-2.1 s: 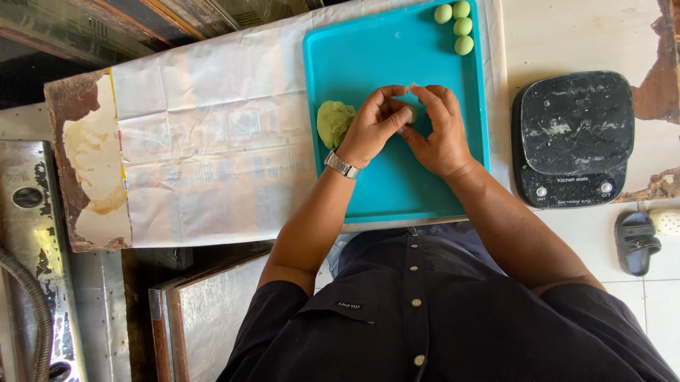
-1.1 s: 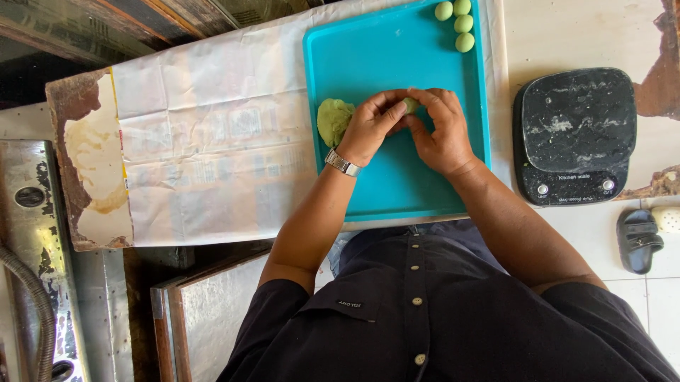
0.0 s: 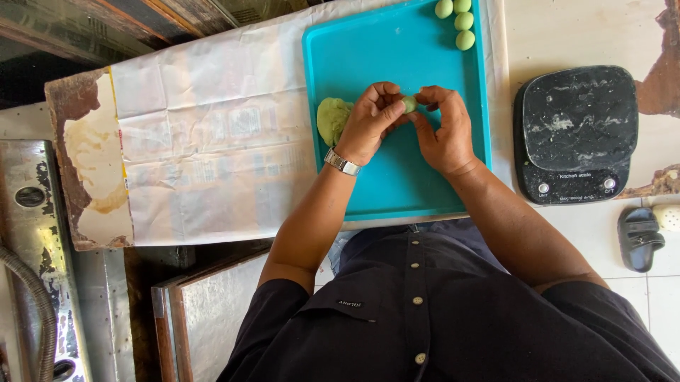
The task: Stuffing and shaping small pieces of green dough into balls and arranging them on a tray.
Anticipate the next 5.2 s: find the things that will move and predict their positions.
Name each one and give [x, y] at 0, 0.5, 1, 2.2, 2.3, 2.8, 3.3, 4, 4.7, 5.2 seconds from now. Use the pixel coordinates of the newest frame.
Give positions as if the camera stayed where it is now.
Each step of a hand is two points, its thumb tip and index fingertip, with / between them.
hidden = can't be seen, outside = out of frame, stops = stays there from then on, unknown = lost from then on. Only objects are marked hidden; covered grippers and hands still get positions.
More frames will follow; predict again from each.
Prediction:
left hand: [400, 103]/[398, 91] [404, 105]/[407, 96] [400, 104]/[408, 95] [407, 106]/[413, 100] [408, 105]/[414, 98] [411, 111]/[412, 93] [415, 116]/[407, 80] [405, 104]/[406, 97] [406, 105]/[415, 93] [400, 103]/[409, 92]
right hand: [412, 113]/[421, 93] [406, 114]/[409, 96] [400, 120]/[413, 106] [403, 114]/[414, 104] [400, 117]/[415, 97] [409, 113]/[418, 104] [408, 110]/[417, 106] [411, 108]/[416, 92] [414, 110]/[421, 99] [412, 111]/[424, 97]

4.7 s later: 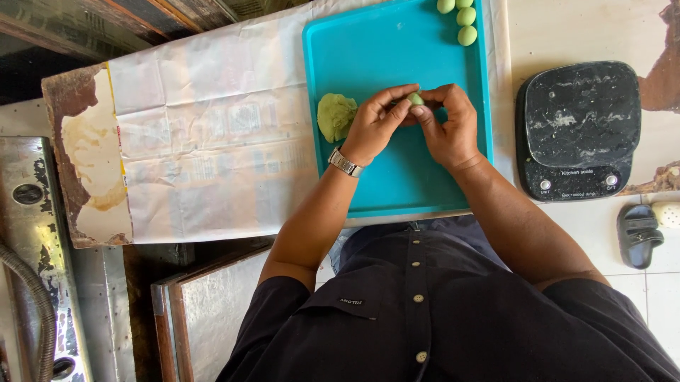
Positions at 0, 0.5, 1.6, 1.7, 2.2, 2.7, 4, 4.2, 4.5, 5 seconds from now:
small piece of green dough: [415, 100] [414, 99] [412, 101] [414, 100] [415, 100] [412, 108] [431, 92] [429, 94] [424, 92] [417, 98]
left hand: [407, 101]/[416, 89] [402, 99]/[410, 88] [402, 99]/[411, 90] [405, 101]/[413, 88] [404, 98]/[411, 94] [407, 103]/[405, 94] [397, 97]/[401, 95] [351, 108]/[357, 100] [328, 138]/[336, 112] [367, 105]/[365, 85]
right hand: [416, 106]/[423, 95] [414, 107]/[426, 93] [411, 108]/[419, 96] [413, 105]/[421, 92] [416, 104]/[419, 91] [403, 116]/[409, 90] [427, 95]/[430, 82] [424, 97]/[429, 82] [423, 99]/[430, 75] [421, 101]/[420, 85]

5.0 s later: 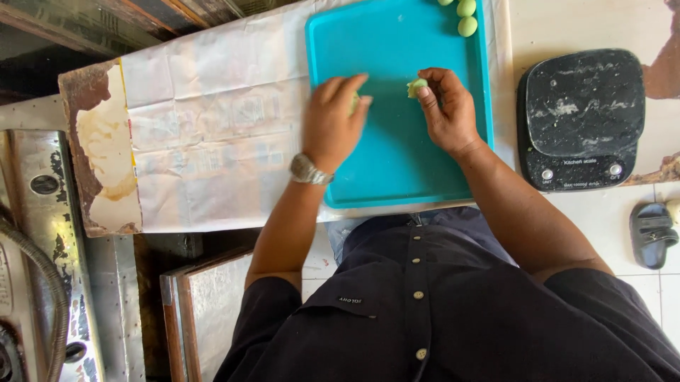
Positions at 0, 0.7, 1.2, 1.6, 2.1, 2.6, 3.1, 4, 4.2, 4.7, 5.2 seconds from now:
small piece of green dough: [418, 88] [418, 87] [414, 90] [410, 93] [409, 94] [401, 96] [408, 96] [409, 98] [413, 93] [412, 91] [407, 91]
left hand: [368, 96]/[365, 75] [407, 90]/[407, 87] [410, 95]/[409, 83] [409, 98]/[405, 72] [404, 92]/[420, 98] [407, 97]/[412, 91] [399, 88]/[413, 82] [401, 93]/[409, 88] [403, 95]/[408, 87] [405, 91]/[412, 80] [398, 89]/[405, 77]
right hand: [421, 91]/[421, 76] [422, 93]/[420, 84] [425, 91]/[422, 86] [419, 92]/[419, 89] [408, 98]/[406, 78] [395, 114]/[407, 83] [409, 100]/[408, 80] [410, 97]/[407, 87] [410, 98]/[413, 83] [410, 98]/[414, 84] [405, 103]/[417, 87]

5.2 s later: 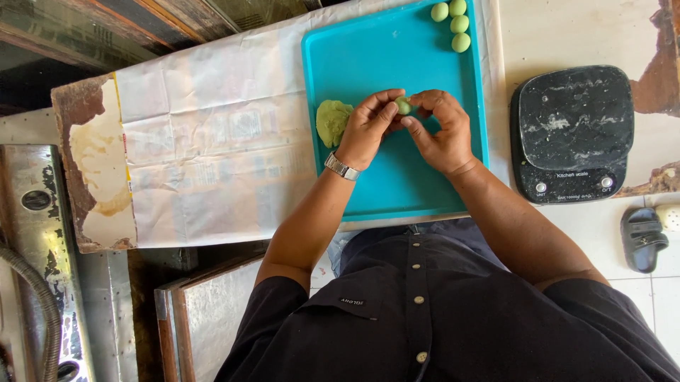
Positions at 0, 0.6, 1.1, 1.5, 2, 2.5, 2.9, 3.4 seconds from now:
small piece of green dough: [403, 106] [405, 108] [406, 108] [407, 105] [414, 105] [416, 108] [419, 102] [416, 100]
left hand: [394, 105]/[401, 92] [398, 106]/[406, 91] [398, 107]/[403, 97] [397, 105]/[404, 97] [403, 107]/[405, 99] [401, 106]/[401, 107] [325, 124]/[328, 118] [322, 113]/[319, 112]
right hand: [401, 118]/[413, 103] [402, 116]/[408, 93] [402, 116]/[412, 103] [405, 111]/[411, 94] [411, 112]/[415, 99] [413, 111]/[417, 102] [417, 107]/[422, 97] [416, 104]/[422, 88]

